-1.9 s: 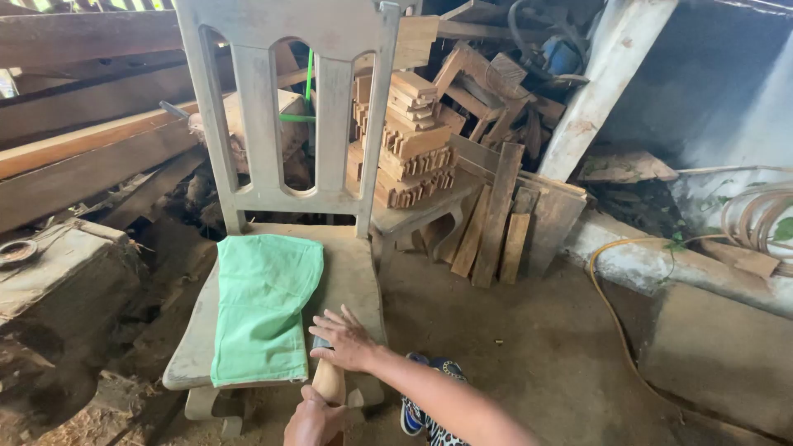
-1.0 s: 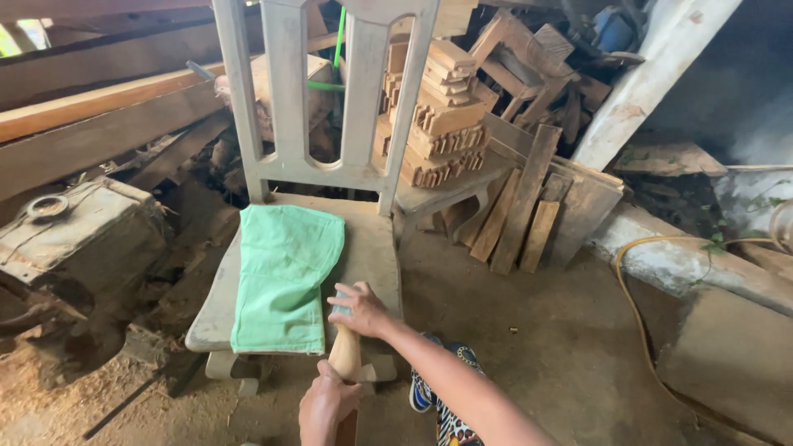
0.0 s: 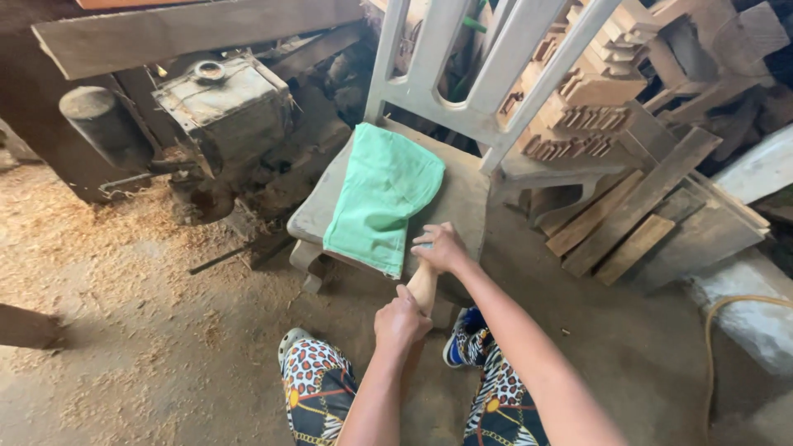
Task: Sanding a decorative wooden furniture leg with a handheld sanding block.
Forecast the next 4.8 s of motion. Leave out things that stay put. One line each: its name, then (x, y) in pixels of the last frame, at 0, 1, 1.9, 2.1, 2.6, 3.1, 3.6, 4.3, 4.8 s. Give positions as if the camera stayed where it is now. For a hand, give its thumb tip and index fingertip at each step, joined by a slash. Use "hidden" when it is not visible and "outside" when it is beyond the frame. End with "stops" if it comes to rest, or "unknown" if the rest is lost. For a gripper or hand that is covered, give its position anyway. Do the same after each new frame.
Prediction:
small gray sanding block: (426, 245) (440, 240) (441, 245) (443, 247) (441, 246) (442, 249) (437, 252) (434, 243) (436, 236)
right hand: (407, 252)/(417, 232) (426, 240)/(425, 231) (432, 251)/(429, 237) (429, 245)/(430, 231) (430, 242)/(430, 229) (429, 247)/(429, 232) (424, 253)/(425, 237) (423, 248)/(418, 234) (423, 230)/(417, 227)

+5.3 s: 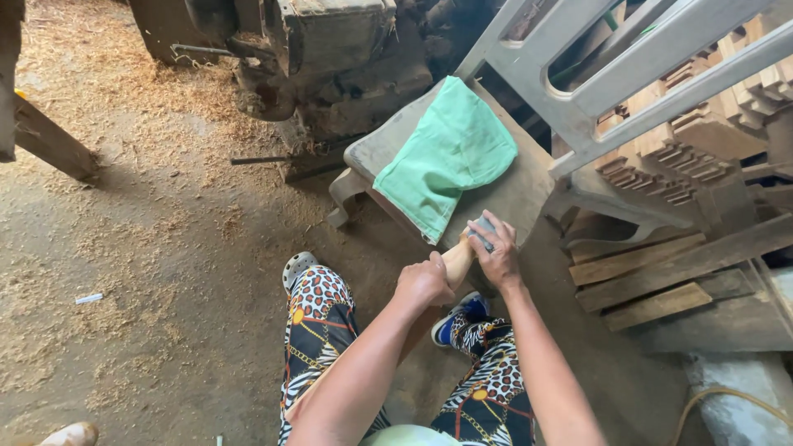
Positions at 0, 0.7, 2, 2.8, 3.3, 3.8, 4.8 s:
right hand: (468, 236)/(468, 222) (469, 222)/(465, 217) (463, 235)/(460, 227) (478, 225)/(475, 215) (472, 246)/(471, 232) (483, 235)/(488, 210) (479, 216)/(497, 202)

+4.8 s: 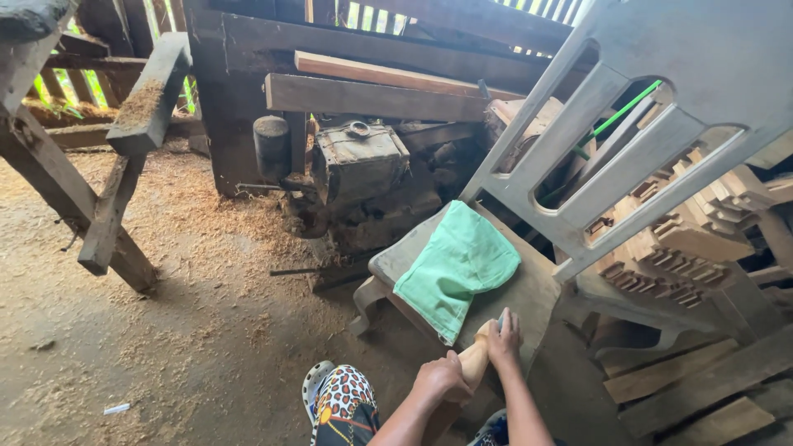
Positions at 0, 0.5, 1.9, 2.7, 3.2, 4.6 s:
turned wooden furniture leg: (454, 383) (453, 385) (449, 407) stops
small gray sanding block: (501, 323) (499, 323) (498, 350) hidden hidden (495, 348)
left hand: (461, 399)/(445, 370) (461, 400)/(444, 371) (471, 410)/(449, 383) stops
right hand: (491, 320)/(507, 306) (490, 320)/(506, 308) (489, 347)/(505, 331) (480, 353)/(495, 332) (481, 343)/(493, 324) (489, 348)/(503, 328)

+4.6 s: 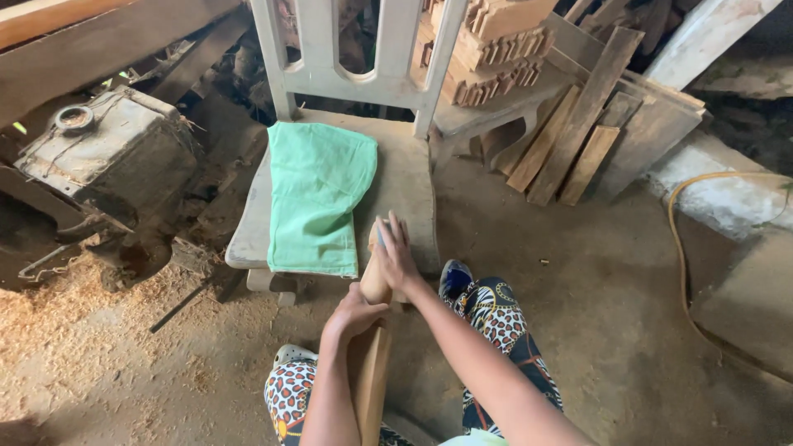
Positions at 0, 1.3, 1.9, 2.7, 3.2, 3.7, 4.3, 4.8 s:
small gray sanding block: (380, 239) (385, 230) (379, 247) (374, 224) (374, 230) (372, 236) (375, 238) (376, 221)
right hand: (375, 243)/(377, 217) (380, 236)/(383, 210) (371, 251)/(373, 223) (368, 228)/(367, 208) (372, 232)/(360, 215) (369, 242)/(352, 228) (373, 246)/(362, 228) (373, 224)/(364, 211)

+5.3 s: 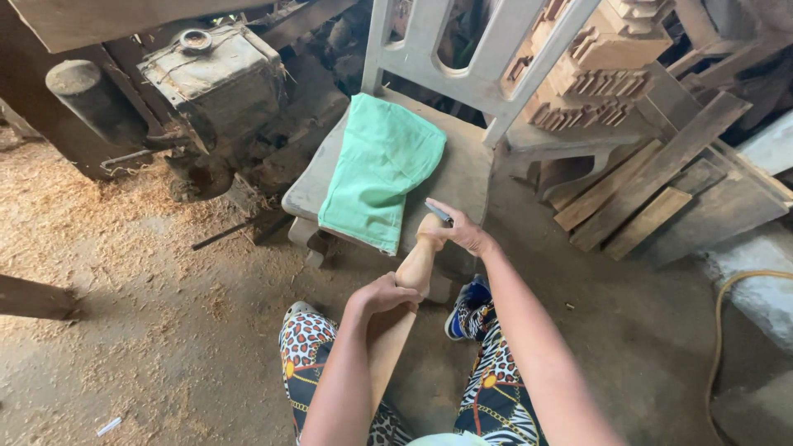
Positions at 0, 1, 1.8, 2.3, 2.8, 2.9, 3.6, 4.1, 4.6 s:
turned wooden furniture leg: (396, 310) (381, 321) (399, 312) stops
small gray sanding block: (439, 213) (457, 230) (434, 220) (438, 226) (439, 234) (440, 229) (438, 217) (428, 215) (429, 217)
left hand: (429, 305)/(413, 292) (409, 292)/(392, 269) (422, 314)/(400, 264) stops
right hand: (426, 231)/(429, 196) (432, 235)/(451, 208) (428, 227)/(429, 202) (432, 232)/(434, 206) (432, 243)/(437, 216) (433, 236)/(438, 209) (434, 225)/(433, 205) (420, 224)/(417, 206) (421, 224)/(415, 214)

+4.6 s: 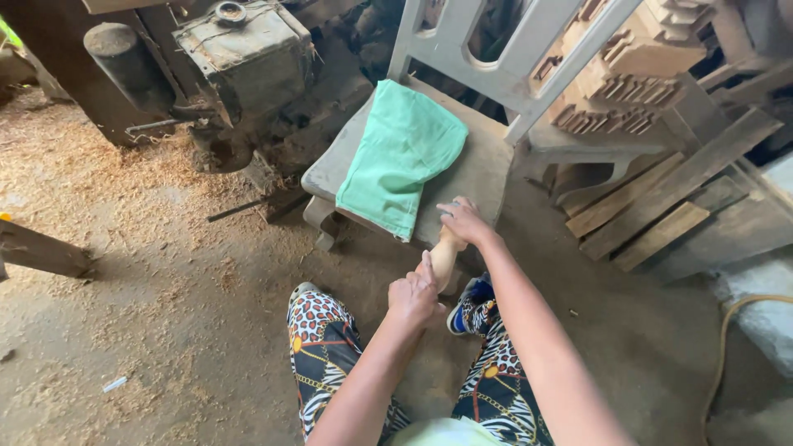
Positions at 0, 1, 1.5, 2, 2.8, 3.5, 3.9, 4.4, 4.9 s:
turned wooden furniture leg: (419, 301) (410, 308) (406, 297) (400, 303) (404, 311) (408, 305) stops
small gray sanding block: (451, 209) (474, 214) (466, 227) (471, 228) (466, 234) (466, 221) stops
left hand: (438, 305)/(421, 254) (436, 287)/(421, 284) (437, 288)/(420, 291) (434, 293)/(398, 267) (440, 300)/(406, 266) (428, 293)/(413, 266) stops
right hand: (442, 216)/(436, 206) (477, 211)/(471, 197) (450, 232)/(464, 204) (453, 229)/(468, 203) (454, 243)/(450, 223) (455, 234)/(454, 212) (457, 221)/(457, 203) (457, 229)/(457, 210) (456, 236)/(457, 217)

